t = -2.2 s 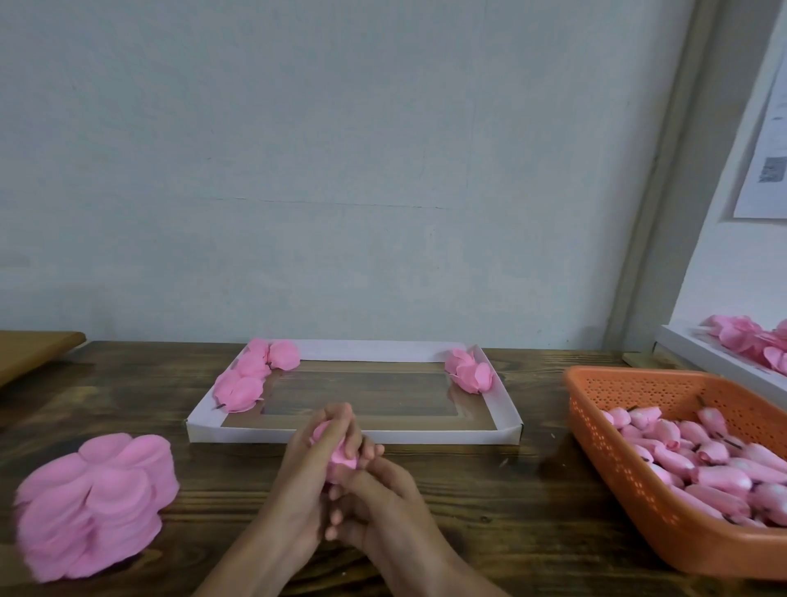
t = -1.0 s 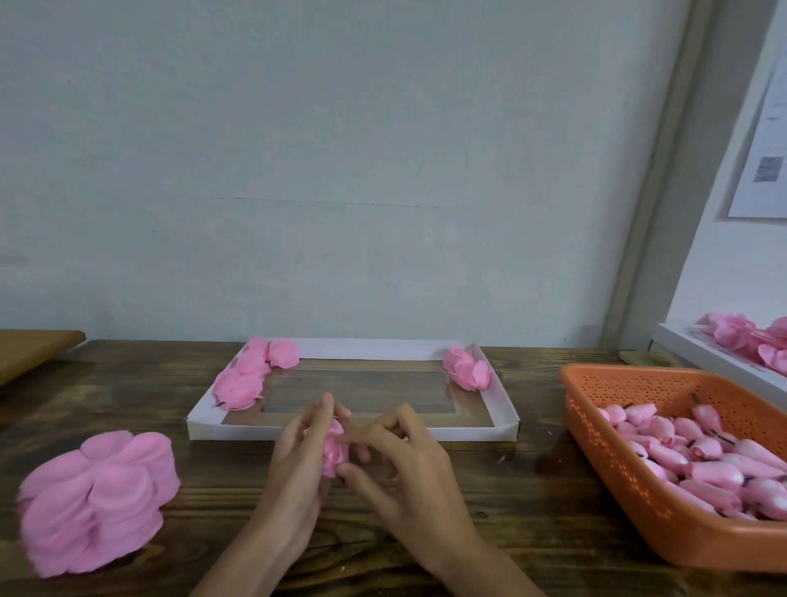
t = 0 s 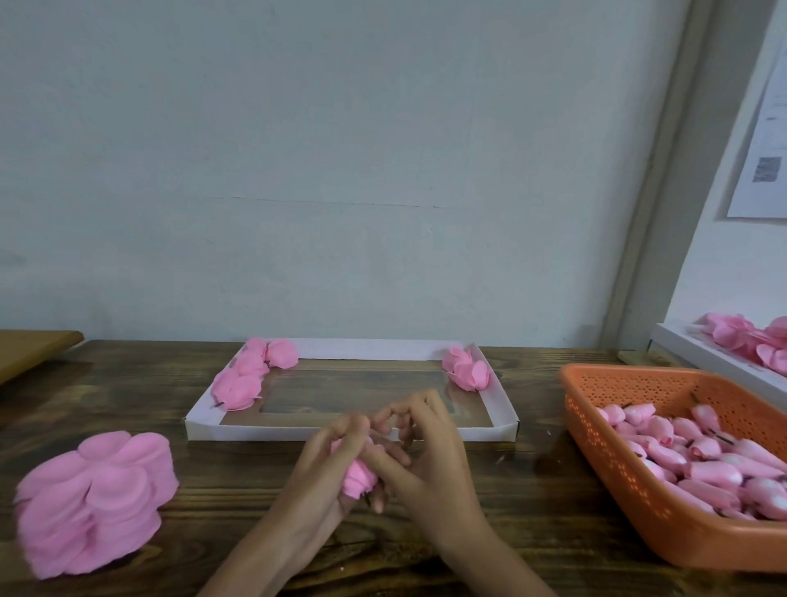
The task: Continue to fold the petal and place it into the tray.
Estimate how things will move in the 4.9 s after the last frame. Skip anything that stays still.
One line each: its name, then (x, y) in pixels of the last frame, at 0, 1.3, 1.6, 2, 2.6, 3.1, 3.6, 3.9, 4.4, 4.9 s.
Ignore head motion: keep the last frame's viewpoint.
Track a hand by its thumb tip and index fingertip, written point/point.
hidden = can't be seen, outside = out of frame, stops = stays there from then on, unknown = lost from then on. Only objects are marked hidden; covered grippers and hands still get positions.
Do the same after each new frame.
pink folded rose: (355, 471) (342, 456) (332, 445) (333, 448) (329, 459) (345, 436) (351, 435) (348, 434) (359, 440) (355, 434)
left hand: (372, 413)/(390, 430) (380, 421)/(390, 434) (369, 408)/(382, 436) (359, 408)/(363, 450) (329, 391)/(332, 436) (334, 395)/(358, 412) (343, 403)/(362, 414) (344, 405)/(367, 406) (358, 416)/(368, 408) (359, 415)/(361, 410)
right hand: (361, 441)/(375, 426) (336, 444)/(321, 449) (337, 445)/(318, 450) (330, 457)/(322, 450) (341, 463)/(334, 481) (356, 462)/(365, 446) (371, 443)/(382, 410) (397, 407)/(382, 402) (384, 422)/(378, 422) (377, 426)/(390, 429)

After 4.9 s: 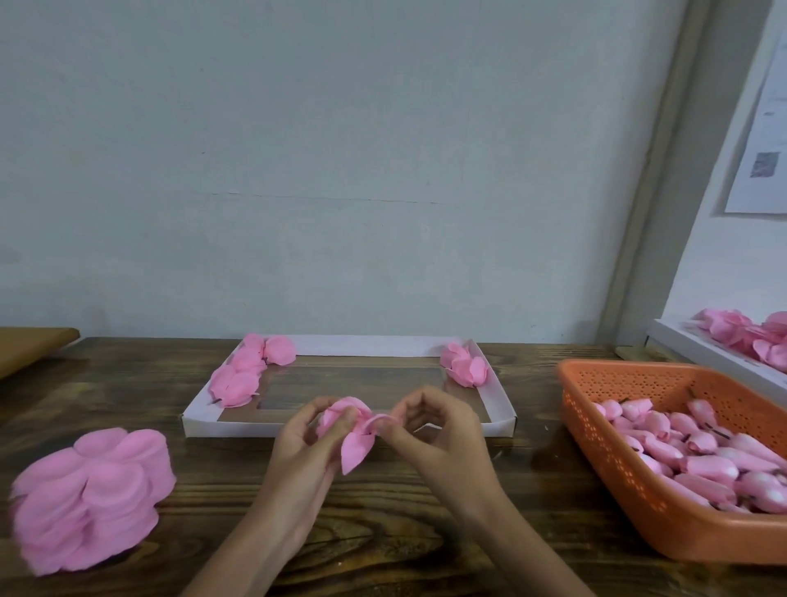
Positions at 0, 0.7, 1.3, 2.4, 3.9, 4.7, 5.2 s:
pink folded rose: (352, 430) (360, 428) (360, 432) (363, 428) (364, 417) (363, 406) (361, 415)
left hand: (356, 411)/(358, 406) (355, 412)/(371, 406) (353, 405)/(369, 400) (385, 430)/(378, 390) (353, 412)/(363, 407) (358, 415)/(372, 403) (361, 416)/(371, 399)
right hand: (374, 421)/(387, 425) (354, 445)/(366, 452) (370, 436)/(362, 426) (374, 427)/(373, 412) (373, 419)/(386, 434) (364, 442)/(359, 422) (351, 457)/(353, 413)

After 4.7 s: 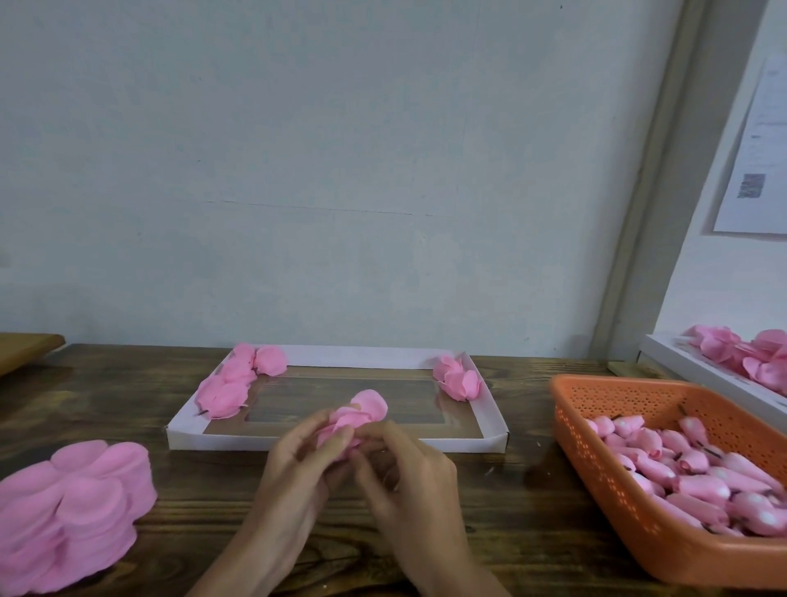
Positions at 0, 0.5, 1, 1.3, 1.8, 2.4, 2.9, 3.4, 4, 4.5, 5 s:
pink folded rose: (353, 421) (351, 431) (347, 434) (344, 434) (349, 447) (342, 449) (343, 451) (346, 454) (360, 439) (348, 460) (331, 452)
left hand: (348, 431)/(363, 417) (351, 431)/(362, 414) (340, 429)/(355, 418) (341, 429)/(356, 415) (360, 444)/(364, 435) (370, 451)/(359, 411) (374, 455)/(357, 410) (327, 503)/(362, 421) (368, 499)/(373, 410) (382, 486)/(381, 428) (385, 467)/(369, 445)
right hand: (354, 459)/(348, 438) (340, 474)/(343, 428) (353, 461)/(350, 446) (359, 453)/(358, 447) (376, 433)/(375, 427) (366, 460)/(362, 452) (363, 463)/(354, 445) (349, 477)/(346, 442) (361, 457)/(362, 424) (344, 476)/(347, 444) (328, 477)/(338, 423)

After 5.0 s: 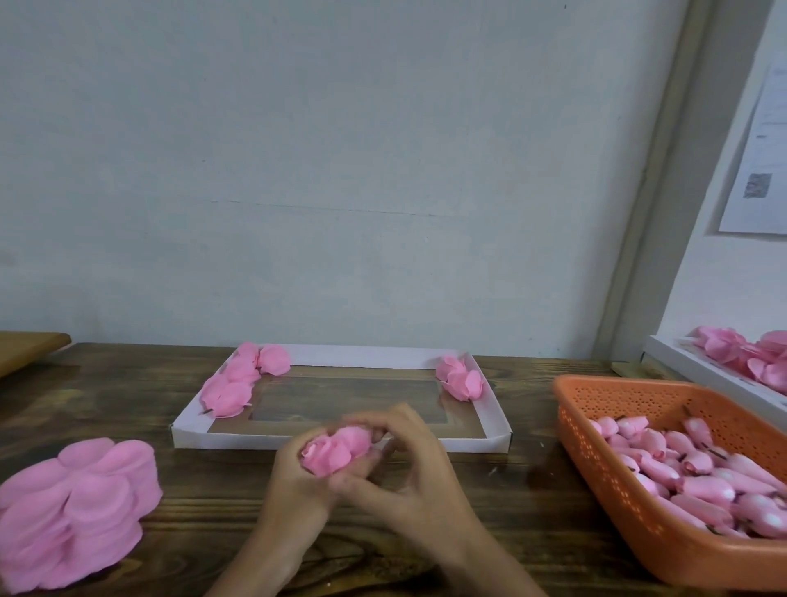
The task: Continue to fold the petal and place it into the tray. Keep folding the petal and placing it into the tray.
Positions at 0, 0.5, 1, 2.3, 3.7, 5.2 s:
pink folded rose: (334, 450) (313, 444) (323, 459) (276, 450) (462, 404) (468, 411)
left hand: (388, 466)/(373, 444) (370, 445)/(362, 453) (370, 438)/(372, 457) (318, 412)/(313, 439) (350, 441)/(355, 434) unknown
right hand: (332, 475)/(342, 422) (325, 476)/(324, 427) (333, 455)/(312, 478) (337, 483)/(338, 463) (455, 396)/(478, 398) (673, 427)/(686, 426)

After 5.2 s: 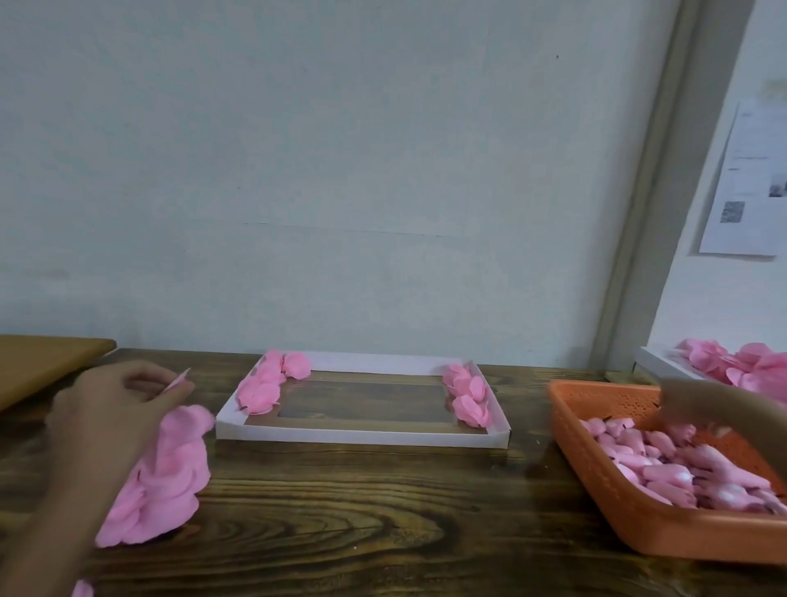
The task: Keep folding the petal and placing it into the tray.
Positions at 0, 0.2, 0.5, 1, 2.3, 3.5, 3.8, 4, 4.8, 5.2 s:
pink five-lobed petal sheet: hidden hidden (336, 404) (354, 418) (419, 420) (389, 428) (374, 422) (367, 419) (370, 428) (372, 432)
pink foam flower bud: hidden (634, 351) (471, 351) (409, 424) hidden hidden hidden (438, 399) (404, 424) (401, 427)
right hand: (652, 425)/(663, 425) (636, 360)/(636, 365) (464, 355)/(461, 340) (402, 424)/(395, 426) (406, 403)/(403, 423) (407, 413)/(398, 435) (434, 411)/(416, 409) (434, 400)/(428, 374) (386, 431)/(399, 415) (383, 435)/(396, 420)

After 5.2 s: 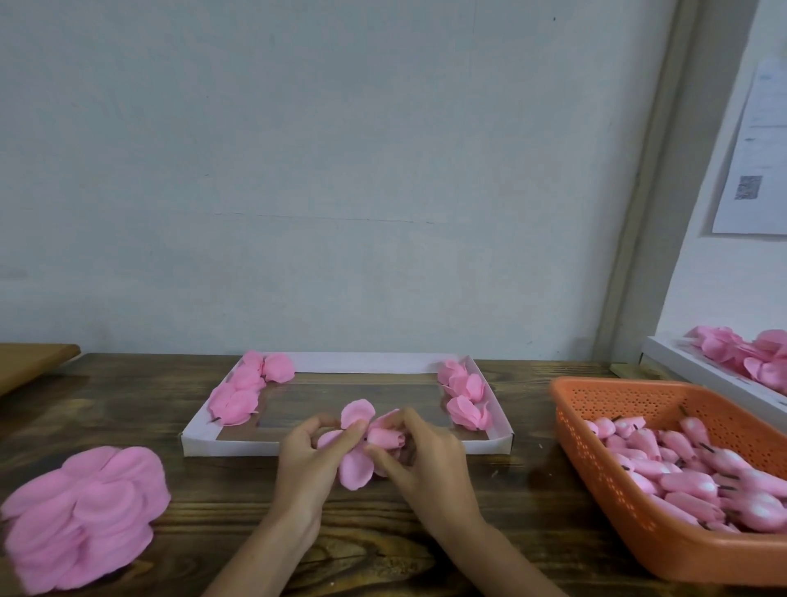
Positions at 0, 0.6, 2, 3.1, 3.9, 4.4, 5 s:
pink five-lobed petal sheet: (357, 441) (370, 443) (368, 451) (374, 445) (379, 454) (363, 483) (341, 488)
pink foam flower bud: (386, 438) (393, 424) (387, 436) (399, 434) (398, 437) (367, 452) (333, 453)
left hand: (362, 423)/(356, 425) (373, 423)/(368, 409) (363, 422)/(362, 422) (374, 428)/(374, 422) (358, 418)/(381, 408) (353, 408)/(393, 429) (334, 412)/(349, 435)
right hand: (365, 448)/(380, 429) (378, 436)/(386, 433) (374, 446)/(376, 430) (383, 443)/(391, 425) (376, 451)/(386, 431) (356, 474)/(383, 459) (341, 510)/(339, 488)

